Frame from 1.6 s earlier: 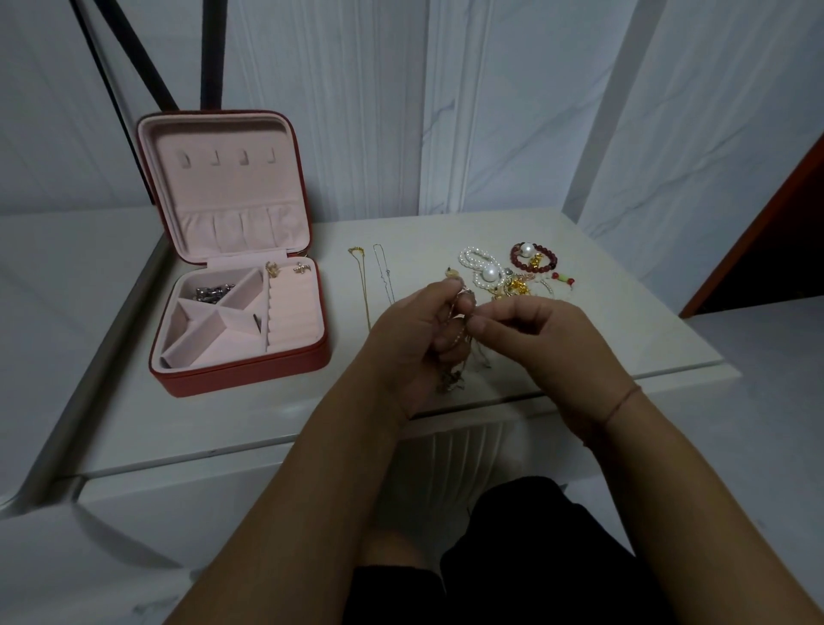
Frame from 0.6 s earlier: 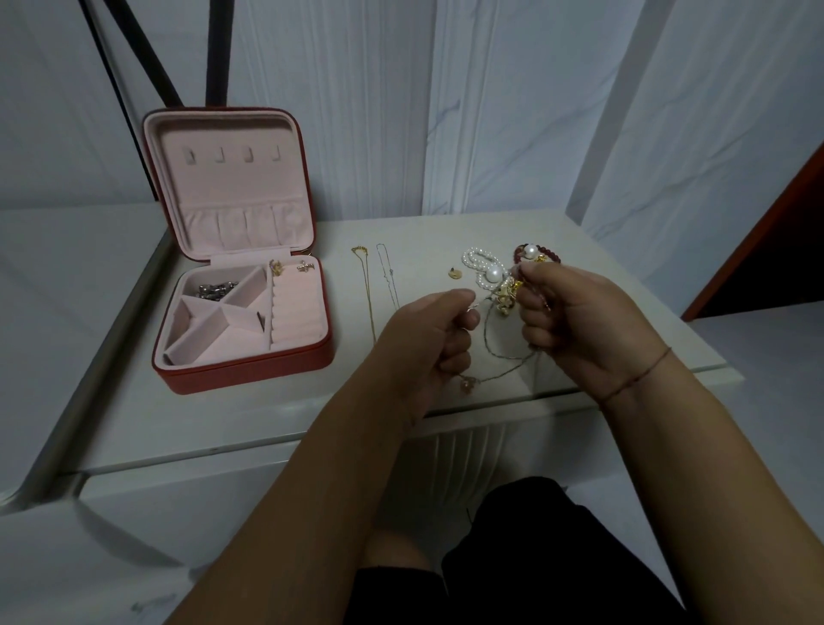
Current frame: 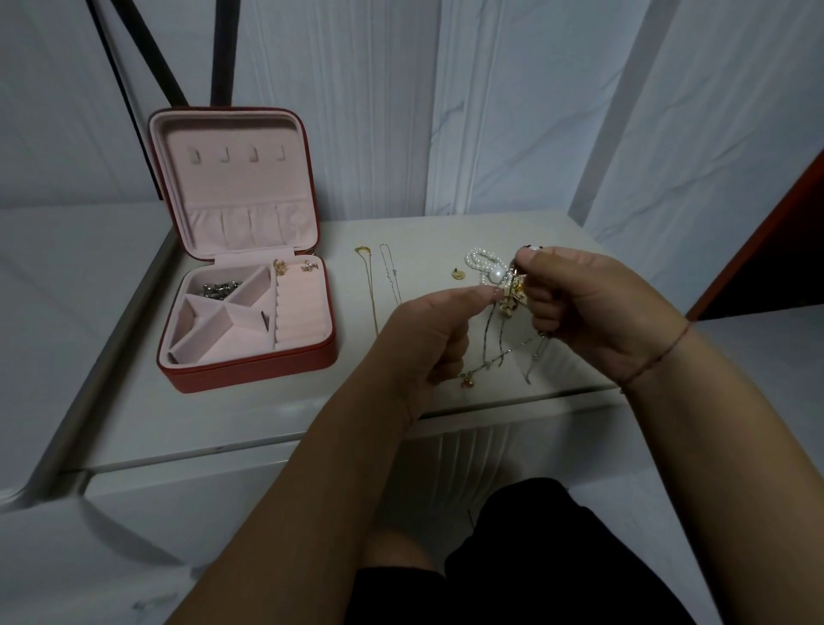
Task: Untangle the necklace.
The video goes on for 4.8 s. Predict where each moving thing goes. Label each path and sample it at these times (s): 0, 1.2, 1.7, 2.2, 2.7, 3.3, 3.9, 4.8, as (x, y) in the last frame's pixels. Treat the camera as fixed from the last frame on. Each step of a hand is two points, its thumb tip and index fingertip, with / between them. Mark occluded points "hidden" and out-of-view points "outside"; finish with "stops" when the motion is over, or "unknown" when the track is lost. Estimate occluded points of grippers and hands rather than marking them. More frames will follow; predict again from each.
thin silver chain necklace with pendants: (494, 338) (495, 343) (494, 347) (504, 347) (504, 336) (491, 335) (523, 335) (513, 333)
left hand: (484, 293)/(489, 305) (478, 294)/(479, 305) (477, 296)/(484, 319) (462, 288)/(469, 313) (426, 249)/(451, 270) (397, 255)/(405, 276) (492, 298)/(485, 288) (508, 286)/(519, 288)
right hand: (513, 254)/(525, 272) (498, 288)/(504, 296) (500, 287)/(487, 288) (511, 277)/(534, 300) (524, 286)/(531, 298) (559, 272)/(568, 281) (545, 250)/(546, 256) (531, 260)/(531, 271)

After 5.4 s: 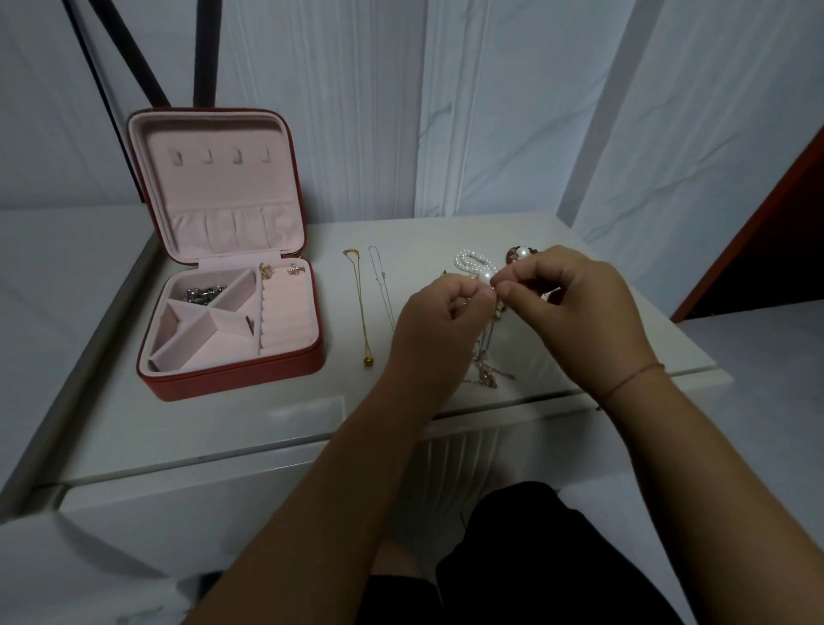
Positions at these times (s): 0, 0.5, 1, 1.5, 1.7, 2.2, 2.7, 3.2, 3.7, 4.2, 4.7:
left hand: (488, 282)/(493, 296) (474, 276)/(479, 293) (471, 277)/(491, 292) (473, 277)/(493, 296) (476, 280)/(495, 299) (468, 301)/(480, 321) (475, 294)/(482, 318) (475, 297)/(484, 325) (474, 304)/(477, 329) (469, 280)/(469, 277) (481, 283)/(481, 276)
right hand: (499, 285)/(492, 284) (489, 275)/(478, 290) (503, 277)/(493, 280) (493, 290)/(490, 290) (497, 286)/(491, 284) (489, 295)/(489, 285) (491, 292)/(489, 292) (492, 304)/(490, 303) (490, 305)/(485, 301) (491, 296)/(491, 292) (487, 295)/(494, 297)

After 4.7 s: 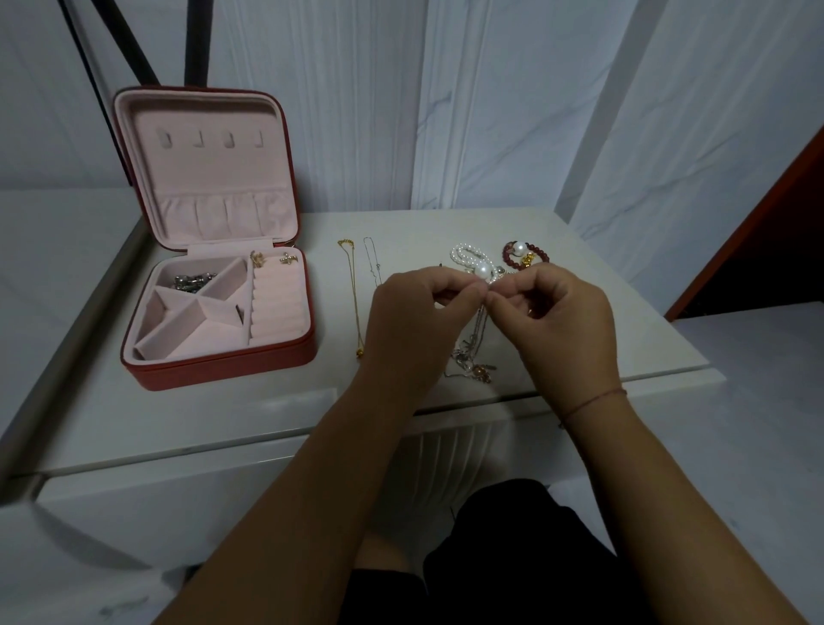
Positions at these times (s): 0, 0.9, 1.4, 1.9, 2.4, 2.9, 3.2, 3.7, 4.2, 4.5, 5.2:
left hand: (477, 277)/(477, 269) (467, 273)/(476, 293) (480, 284)/(489, 271) (476, 281)/(494, 312) (436, 274)/(456, 293) (436, 261)/(451, 290) (479, 285)/(486, 280) (503, 290)/(496, 279) (476, 281)/(482, 280) (494, 290)/(490, 285) (486, 292)/(493, 286)
right hand: (484, 289)/(490, 291) (484, 295)/(483, 292) (498, 282)/(485, 293) (510, 269)/(496, 300) (523, 273)/(514, 290) (529, 266)/(517, 280) (520, 268)/(499, 283) (512, 271)/(492, 289) (509, 270)/(491, 286) (510, 270)/(497, 288) (511, 275)/(510, 281)

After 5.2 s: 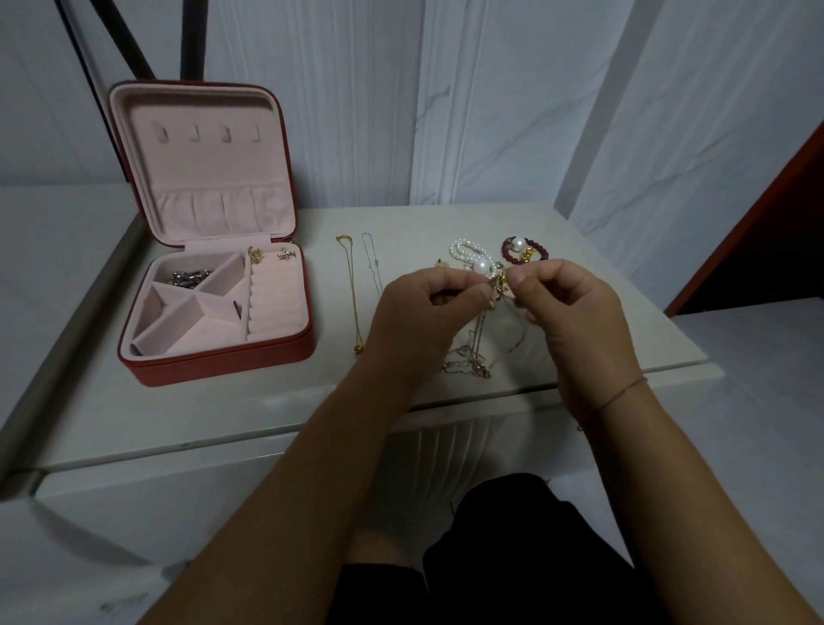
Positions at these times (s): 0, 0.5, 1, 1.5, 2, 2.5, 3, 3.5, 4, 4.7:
left hand: (485, 287)/(492, 281) (481, 272)/(474, 277) (477, 280)/(479, 270) (475, 284)/(480, 296) (448, 254)/(478, 289) (480, 285)/(491, 276) (479, 281)/(486, 272) (482, 289)/(487, 286) (485, 276)/(478, 278) (485, 280)/(486, 290)
right hand: (510, 270)/(509, 275) (496, 287)/(493, 283) (492, 289)/(497, 285) (494, 293)/(491, 295) (499, 288)/(492, 289) (505, 279)/(503, 275) (490, 283)/(494, 271) (494, 286)/(493, 281) (505, 280)/(493, 284) (492, 286)/(485, 281)

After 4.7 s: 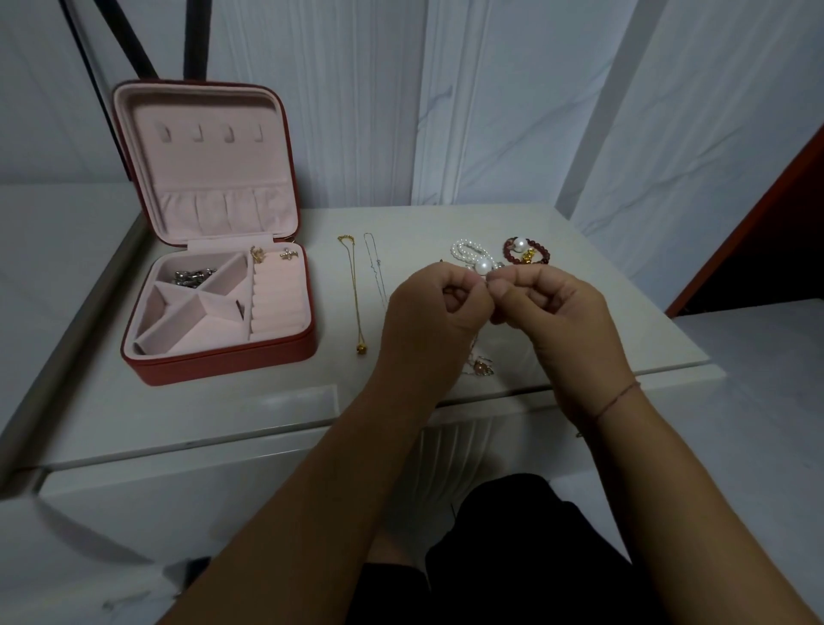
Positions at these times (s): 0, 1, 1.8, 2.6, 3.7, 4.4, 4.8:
thin silver chain necklace with pendants: (475, 348) (473, 343) (472, 336) (473, 331) (476, 331) (485, 338) (489, 338)
left hand: (487, 280)/(488, 290) (483, 280)/(493, 312) (475, 281)/(483, 293) (458, 265)/(476, 305) (478, 283)/(481, 277) (497, 283)/(491, 282) (492, 293)/(497, 293)
right hand: (494, 287)/(487, 282) (485, 297)/(486, 285) (486, 288)/(481, 292) (488, 291)/(490, 287) (496, 284)/(495, 291) (505, 296)/(503, 300) (506, 297)/(520, 305)

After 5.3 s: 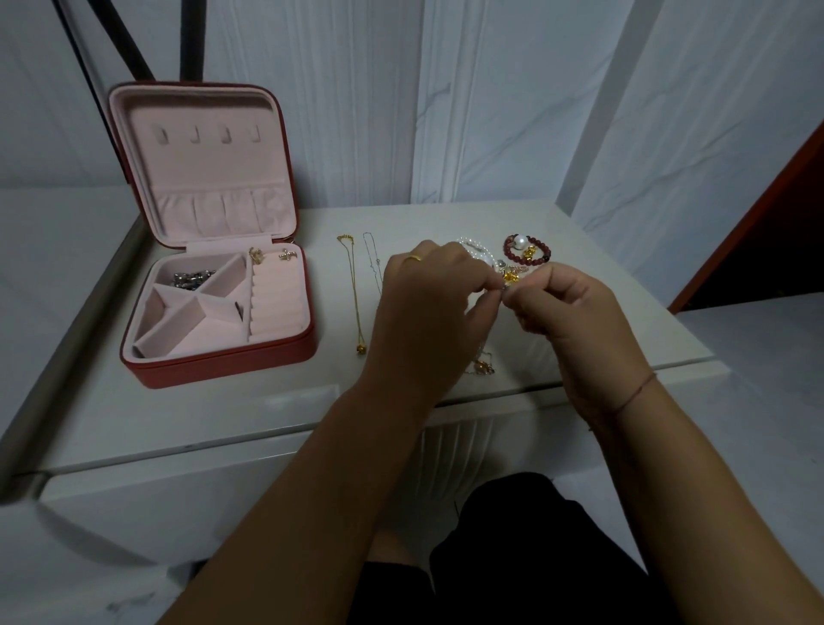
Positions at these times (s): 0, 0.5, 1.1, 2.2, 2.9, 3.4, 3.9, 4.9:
thin silver chain necklace with pendants: (484, 353) (486, 358) (487, 367) (460, 336) (461, 334) (474, 337) (475, 339) (485, 312)
left hand: (500, 282)/(494, 282) (499, 290)/(490, 297) (486, 338)/(489, 320) (454, 282)/(468, 290) (418, 279)/(424, 282) (487, 294)/(496, 259) (491, 294)/(493, 280) (469, 290)/(479, 305)
right hand: (504, 293)/(504, 302) (510, 300)/(518, 312) (500, 309)/(487, 313) (479, 318)/(474, 322) (517, 301)/(509, 275) (496, 312)/(487, 284) (505, 298)/(506, 286) (494, 286)/(489, 290)

